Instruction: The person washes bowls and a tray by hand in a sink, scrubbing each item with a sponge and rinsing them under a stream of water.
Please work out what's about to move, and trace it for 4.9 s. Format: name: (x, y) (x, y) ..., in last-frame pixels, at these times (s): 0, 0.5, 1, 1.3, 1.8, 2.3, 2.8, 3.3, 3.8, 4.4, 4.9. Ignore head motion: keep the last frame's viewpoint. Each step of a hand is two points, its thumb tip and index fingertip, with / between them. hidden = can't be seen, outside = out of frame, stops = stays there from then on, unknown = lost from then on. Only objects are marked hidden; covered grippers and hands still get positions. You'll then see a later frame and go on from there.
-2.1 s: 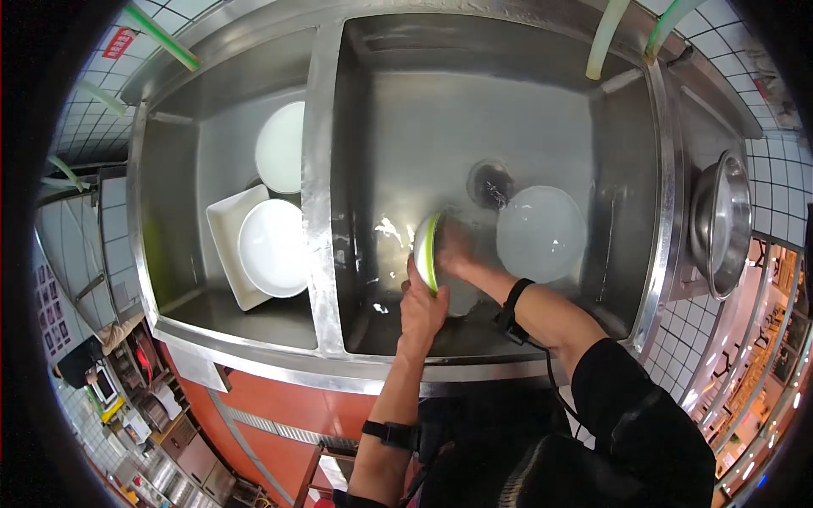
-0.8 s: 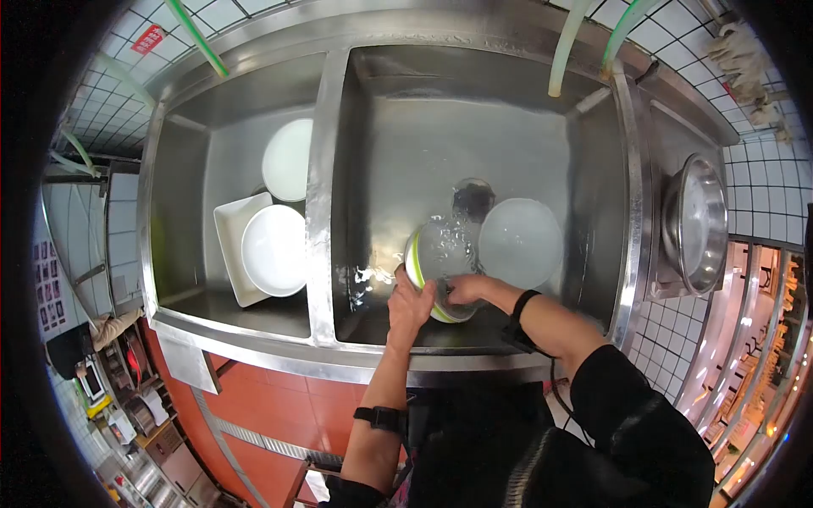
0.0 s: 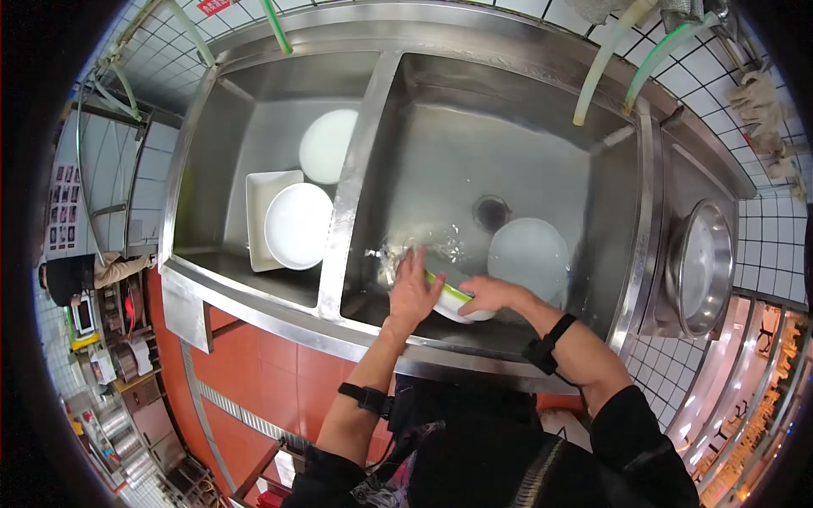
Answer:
white bowl with green rim: (452, 295) (447, 281) (441, 280) (447, 266) (454, 269) (460, 269) (455, 276) (454, 287) (446, 261) (451, 272) (459, 274)
round grey-green sponge: (457, 261) (461, 239) (448, 242) (462, 224) (476, 275) (459, 307) (478, 255) (460, 242) (445, 293) (508, 278) (487, 244)
left hand: (443, 274)/(421, 248) (438, 275)/(425, 279) (430, 247)/(432, 253) (432, 244)/(428, 259) (442, 245)/(436, 257) (449, 246)/(442, 261) (451, 247)/(454, 260) (446, 247)/(454, 252) (439, 241)/(450, 251) (464, 255)/(437, 236) (471, 264)/(438, 260)
right hand: (460, 313)/(461, 295) (458, 245)/(465, 233) (447, 272)/(443, 252) (463, 239)/(463, 230) (476, 251)/(470, 259) (460, 282)/(445, 287) (471, 262)/(472, 255) (465, 275)/(463, 250) (463, 317)/(453, 308) (505, 296)/(506, 287) (486, 266)/(490, 255)

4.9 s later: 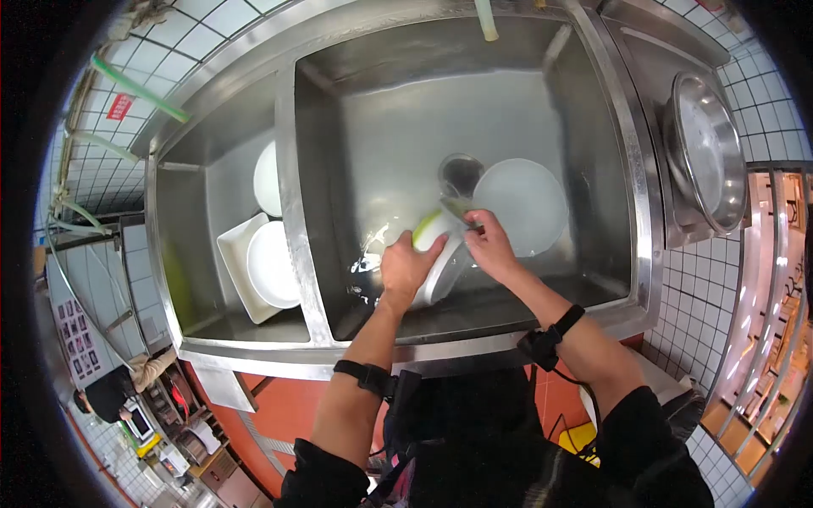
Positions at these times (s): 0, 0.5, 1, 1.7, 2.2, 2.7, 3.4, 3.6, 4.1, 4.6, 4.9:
white bowl with green rim: (440, 254) (436, 254) (444, 246) (443, 264) (430, 281) (432, 279) (413, 274) (420, 274) (417, 252) (408, 241) (407, 242)
round grey-green sponge: (459, 211) (442, 221) (459, 214) (449, 233) (458, 255) (431, 263) (443, 241) (441, 251) (445, 217) (445, 260) (452, 242)
left hand: (446, 239)/(413, 247) (443, 239)/(414, 248) (450, 242)/(421, 253) (451, 265)/(422, 263) (428, 295)/(403, 282) (442, 282)/(419, 279) (405, 286)/(385, 282) (422, 283)/(398, 273) (400, 243)/(384, 259) (384, 231)/(374, 252) (384, 232)/(376, 250)
right hand: (466, 234)/(467, 221) (453, 238)/(449, 224) (467, 228)/(464, 223) (456, 233)/(453, 228) (442, 266)/(456, 259) (423, 277)/(436, 261) (431, 254)/(437, 240) (429, 266)/(437, 255) (443, 230)/(441, 215) (440, 254)/(437, 254) (444, 251)/(440, 253)

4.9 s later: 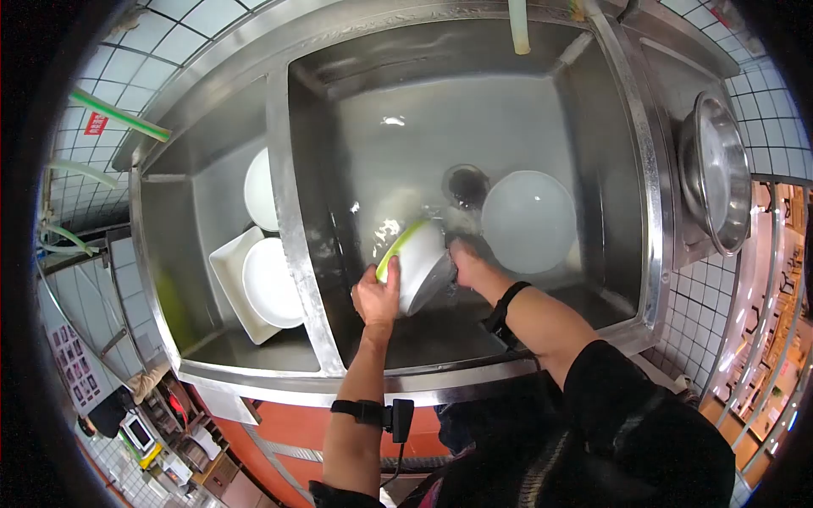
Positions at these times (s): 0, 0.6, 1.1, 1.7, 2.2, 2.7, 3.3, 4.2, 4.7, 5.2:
white bowl with green rim: (417, 265) (422, 279) (438, 279) (430, 287) (430, 271) (430, 274) (424, 275) (421, 268) (411, 251) (411, 251)
round grey-green sponge: (455, 251) (426, 227) (428, 231) (428, 232) (428, 233) (430, 237) (446, 234) (457, 229) (435, 206) (451, 222)
left hand: (393, 256)/(383, 273) (433, 238)/(410, 242) (445, 277)/(432, 265) (444, 286)/(432, 270) (443, 285)/(416, 270) (439, 290)/(423, 275) (420, 295)/(405, 291) (411, 268)/(385, 280) (397, 245)/(384, 259) (393, 254)/(384, 270)
right hand: (447, 261)/(442, 262) (440, 244)/(436, 228) (450, 255)/(438, 239) (421, 263)/(409, 248) (434, 223)/(432, 232) (442, 233)/(431, 234) (437, 242)/(441, 238) (452, 243)/(447, 230) (434, 228)/(442, 209) (443, 222)/(441, 218)

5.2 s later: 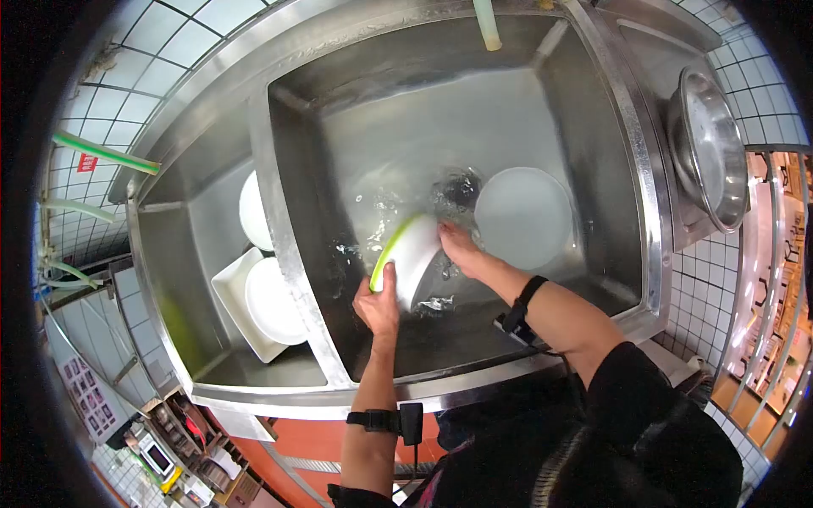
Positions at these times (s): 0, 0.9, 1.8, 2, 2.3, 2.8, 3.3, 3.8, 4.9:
white bowl with green rim: (406, 259) (423, 304) (427, 293) (434, 294) (433, 293) (402, 273) (399, 266) (408, 263) (404, 272)
round grey-green sponge: (445, 226) (412, 248) (446, 239) (463, 240) (466, 246) (423, 223) (421, 217) hidden (511, 264)
left hand: (388, 264)/(381, 280) (424, 269)/(415, 270) (426, 327)/(414, 320) (428, 328)/(415, 318) (446, 313)/(429, 301) (412, 285)/(397, 282) (389, 267)/(376, 281) (394, 265)/(380, 279) (415, 246)/(393, 262)
right hand: (436, 227)/(435, 223) (423, 266)/(425, 254) (436, 260)/(451, 240) (453, 262)/(477, 243) (448, 264)/(472, 252) (412, 249)/(429, 230) (412, 241)/(418, 228) (439, 234)/(430, 247) (527, 278)/(521, 267)

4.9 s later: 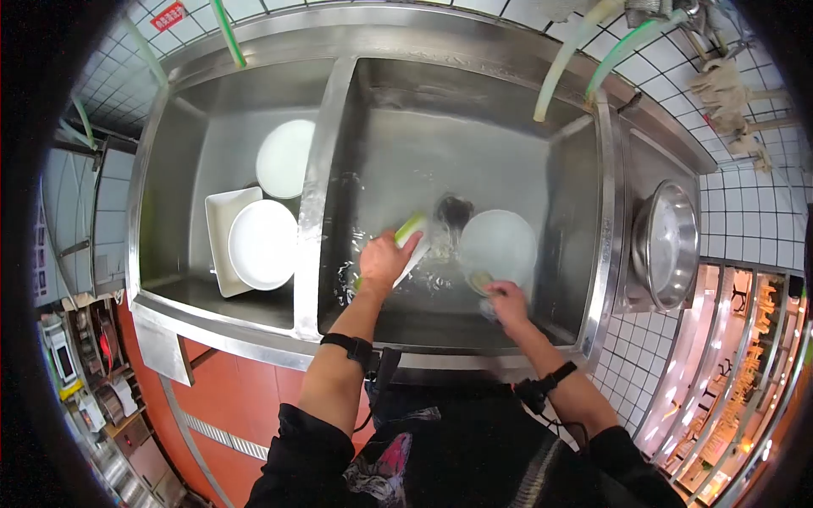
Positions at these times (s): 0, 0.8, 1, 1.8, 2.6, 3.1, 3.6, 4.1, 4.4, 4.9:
white bowl with green rim: (400, 254) (389, 255) (390, 248) (350, 205) (190, 177) (209, 165) (219, 167) stops
round grey-green sponge: (480, 282) (503, 325) (503, 325) (499, 330) (469, 322) stops
left hand: (420, 235)/(392, 244) (411, 234)/(384, 247) (409, 233)/(382, 240) (314, 207)/(312, 209) (186, 163)/(173, 169) (221, 166)/(208, 164) (239, 174)/(227, 173) (234, 178)/(228, 179) (221, 207)/(219, 208) (351, 280)/(351, 271)
right hand: (490, 297)/(488, 287) (496, 340)/(499, 335) (497, 339)/(501, 335) (497, 340)/(502, 333) (468, 333)/(478, 326) (464, 337)/(473, 327) (465, 337)/(476, 328) (465, 336)/(476, 331) (464, 335)/(473, 329) (472, 342)/(475, 327)

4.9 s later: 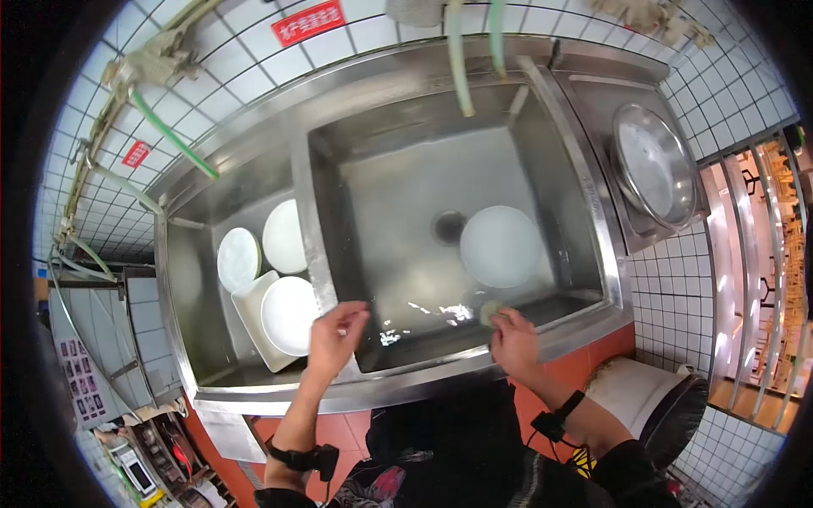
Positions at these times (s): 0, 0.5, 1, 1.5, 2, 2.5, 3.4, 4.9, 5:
white bowl with green rim: (500, 246) (500, 246) (500, 246) (500, 251) (475, 265) (466, 270) (463, 281) stops
round grey-green sponge: (492, 314) (547, 295) (547, 290) (543, 293) (543, 295) (541, 295) (540, 291) (465, 285) (458, 281)
left hand: (363, 315)/(362, 308) (489, 306)/(486, 287) (476, 290)/(479, 283) (484, 295)/(479, 295) (451, 304)/(451, 300) (431, 299)/(435, 292) (434, 297)/(422, 292) (459, 289)/(428, 291) (459, 287)/(428, 290)
right hand: (498, 334)/(496, 320) (554, 312)/(554, 297) (556, 304)/(556, 292) (553, 305)/(553, 296) (554, 306)/(552, 294) (553, 305)/(552, 297) (552, 303)/(552, 292) (462, 303)/(458, 301) (453, 289)/(449, 287)

